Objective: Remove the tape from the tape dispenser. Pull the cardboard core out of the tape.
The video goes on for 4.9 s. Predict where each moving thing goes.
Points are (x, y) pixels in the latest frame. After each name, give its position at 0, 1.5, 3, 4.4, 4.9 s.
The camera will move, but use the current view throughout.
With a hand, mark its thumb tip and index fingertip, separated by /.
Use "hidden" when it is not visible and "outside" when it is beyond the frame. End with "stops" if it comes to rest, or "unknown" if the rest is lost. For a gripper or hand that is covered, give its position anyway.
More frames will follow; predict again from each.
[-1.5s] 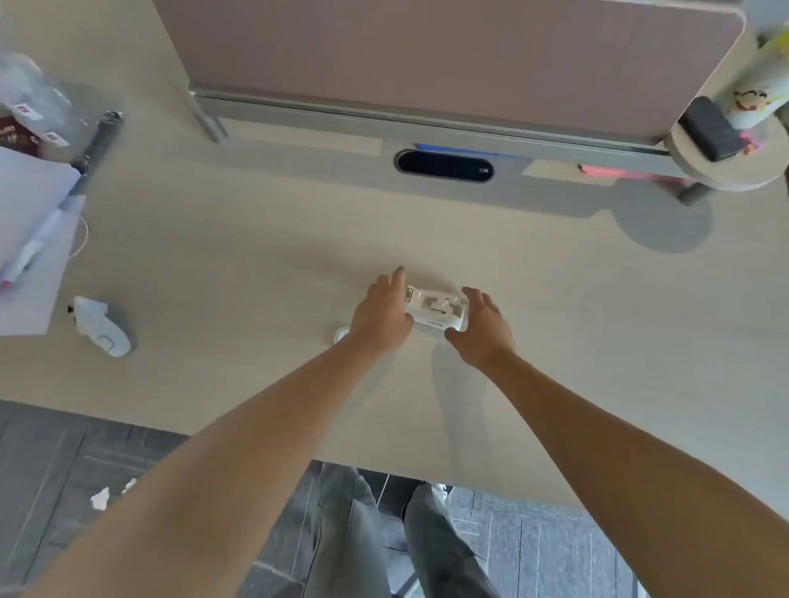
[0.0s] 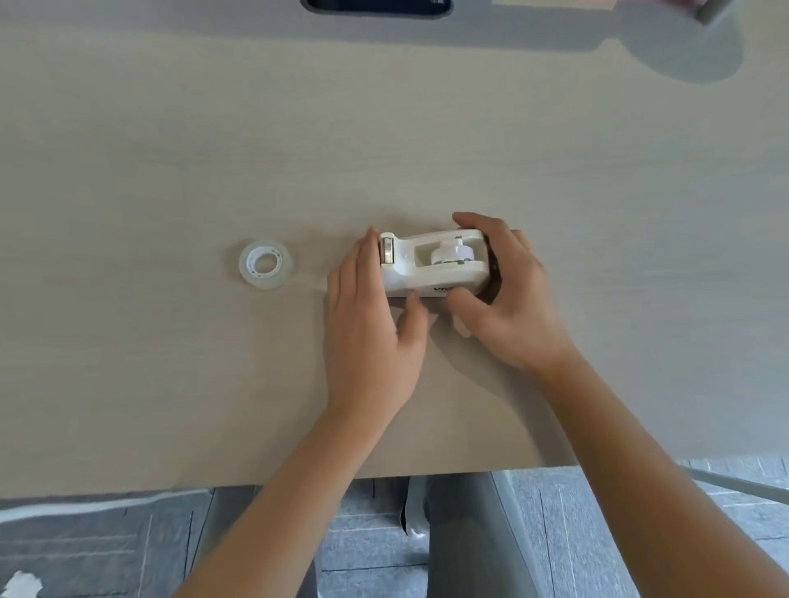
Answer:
white tape dispenser: (434, 265) (431, 302) (426, 274) stops
thin white empty tape ring: (452, 253) (441, 263) (359, 344) (378, 345) (376, 344)
small white spindle core: (457, 252) (446, 268) (362, 334) (382, 320) (382, 312)
left hand: (413, 296)/(368, 235) (422, 400)/(401, 334) (327, 441)/(332, 425) (347, 411)/(359, 414) (350, 400)/(362, 412)
right hand: (456, 294)/(456, 222) (451, 326)/(452, 326) (363, 424)/(348, 408) (381, 404)/(376, 407) (385, 390)/(385, 397)

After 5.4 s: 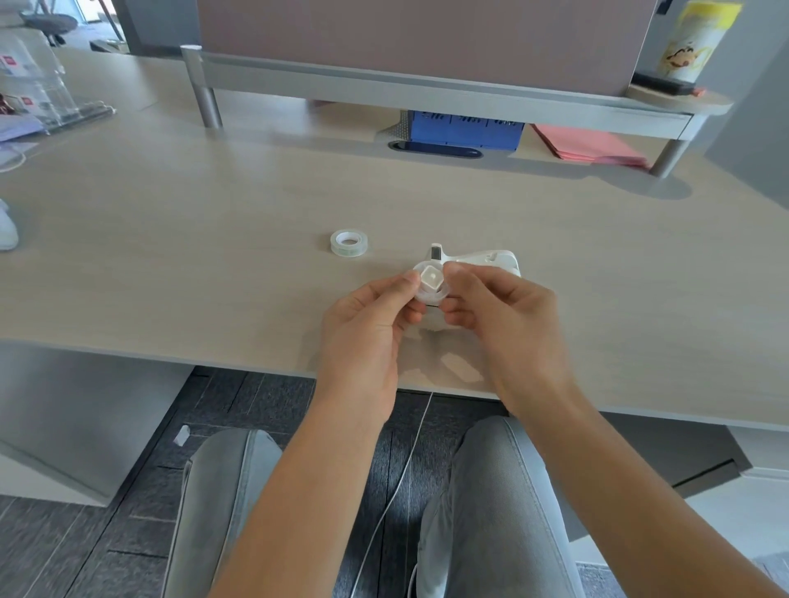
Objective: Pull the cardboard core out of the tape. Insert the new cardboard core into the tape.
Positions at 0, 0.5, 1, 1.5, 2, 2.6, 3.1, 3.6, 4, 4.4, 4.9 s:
clear tape roll: (349, 243) (349, 243) (349, 243) (349, 243) (349, 243) (356, 241) (407, 209) (426, 204) (439, 202) (440, 210) (444, 218)
thin white empty tape ring: (430, 281) (437, 298) (447, 302) (381, 297) (339, 281) stops
small white spindle core: (432, 277) (442, 290) (453, 293) (458, 280) (404, 255) (407, 264) (450, 216) (437, 206) (447, 201) (455, 211) (462, 221)
left hand: (414, 282)/(423, 286) (425, 290)/(431, 297) (430, 295)/(431, 300) (365, 282)/(360, 276) (327, 257)/(335, 249) (341, 248)/(343, 243) (388, 204)/(403, 210) (408, 209)/(422, 211) (426, 205)/(434, 201) (434, 221)/(442, 209) (441, 232)/(449, 226)
right hand: (453, 272)/(445, 279) (442, 300)/(445, 287) (455, 293)/(457, 291) (470, 277)/(468, 281) (414, 251)/(416, 257) (411, 265)/(408, 254) (453, 231)/(458, 206) (450, 221)/(446, 196) (461, 207)/(459, 181) (461, 222)/(464, 208) (469, 238)/(474, 215)

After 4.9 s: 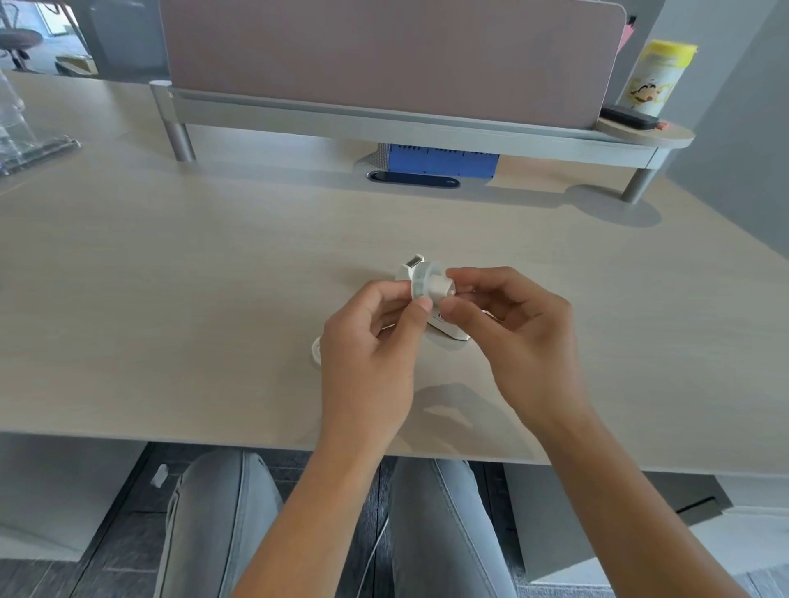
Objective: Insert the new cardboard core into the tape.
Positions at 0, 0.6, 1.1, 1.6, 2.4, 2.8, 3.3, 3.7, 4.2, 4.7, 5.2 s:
clear tape roll: (424, 284) (416, 288) (418, 287) (408, 288) (409, 284) (420, 293) (420, 282) (405, 284) (417, 285) (432, 290) (438, 293)
small white spindle core: (441, 287) (433, 290) (435, 290) (429, 294) (428, 291) (433, 293) (433, 285) (419, 288) (418, 287) (434, 293) (439, 295)
left hand: (421, 300)/(429, 293) (410, 293)/(424, 291) (409, 297)/(421, 292) (408, 296)/(418, 293) (405, 298)/(416, 287) (422, 300)/(430, 301) (421, 291)/(428, 284) (402, 296)/(411, 290) (409, 299)/(406, 278) (422, 297)/(423, 282) (423, 298)/(424, 286)
right hand: (449, 304)/(453, 282) (445, 300)/(439, 273) (447, 305)/(443, 272) (443, 297)/(430, 281) (449, 289)/(438, 279) (444, 298)/(437, 287) (447, 281)/(446, 271) (436, 286)/(422, 267) (439, 293)/(423, 285) (450, 298)/(438, 292) (454, 300)/(447, 293)

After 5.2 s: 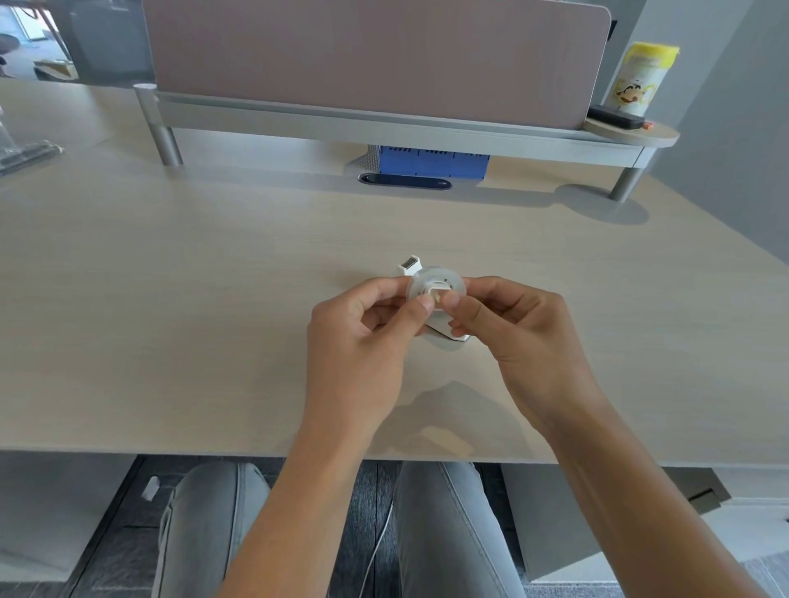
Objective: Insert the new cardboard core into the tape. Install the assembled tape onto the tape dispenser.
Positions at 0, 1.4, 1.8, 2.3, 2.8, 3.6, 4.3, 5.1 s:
clear tape roll: (436, 292) (481, 281) (475, 270) (462, 275) (456, 279) stops
small white spindle core: (438, 295) (479, 286) (473, 275) (460, 280) (455, 285) stops
left hand: (422, 298)/(423, 286) (432, 321)/(404, 272) (443, 318)/(400, 245) (446, 327)/(395, 258) (444, 326)/(393, 257) (442, 317)/(382, 251) (441, 315)/(380, 251) (438, 277)/(440, 271)
right hand: (454, 299)/(445, 293) (483, 287)/(483, 279) (477, 272)/(478, 265) (462, 279)/(465, 271) (462, 282)/(461, 271) (459, 277)/(455, 275) (463, 279)/(459, 273) (462, 279)/(466, 278)

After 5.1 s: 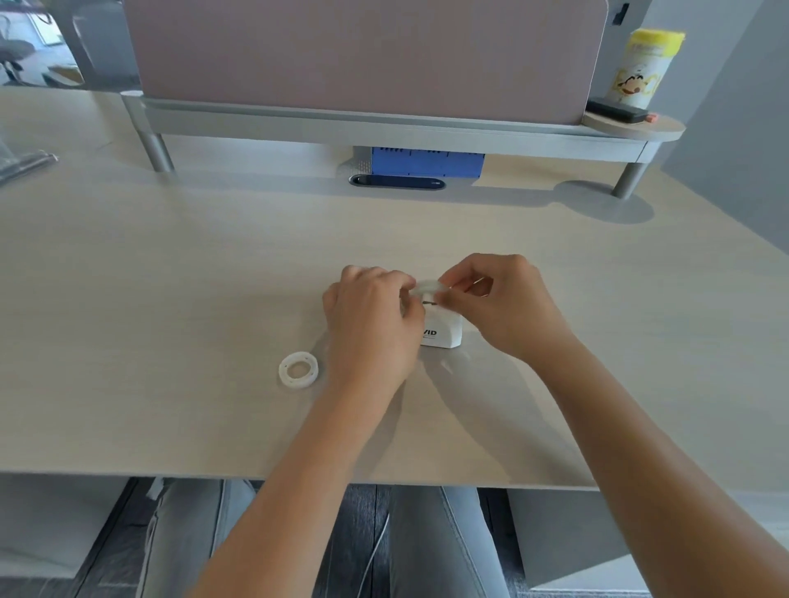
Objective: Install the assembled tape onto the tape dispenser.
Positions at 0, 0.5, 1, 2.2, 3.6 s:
white tape dispenser: (432, 323) (412, 322) stops
clear tape roll: (429, 292) (430, 293) (441, 290) (425, 290) (410, 293)
left hand: (412, 290)/(415, 283) (423, 291)/(431, 279) (433, 278)/(439, 283) (363, 275)/(384, 277) (322, 298)/(322, 289)
right hand: (438, 291)/(443, 289) (446, 295)/(447, 292) (446, 296)/(446, 292) (417, 288)/(428, 278) (406, 275)/(425, 275)

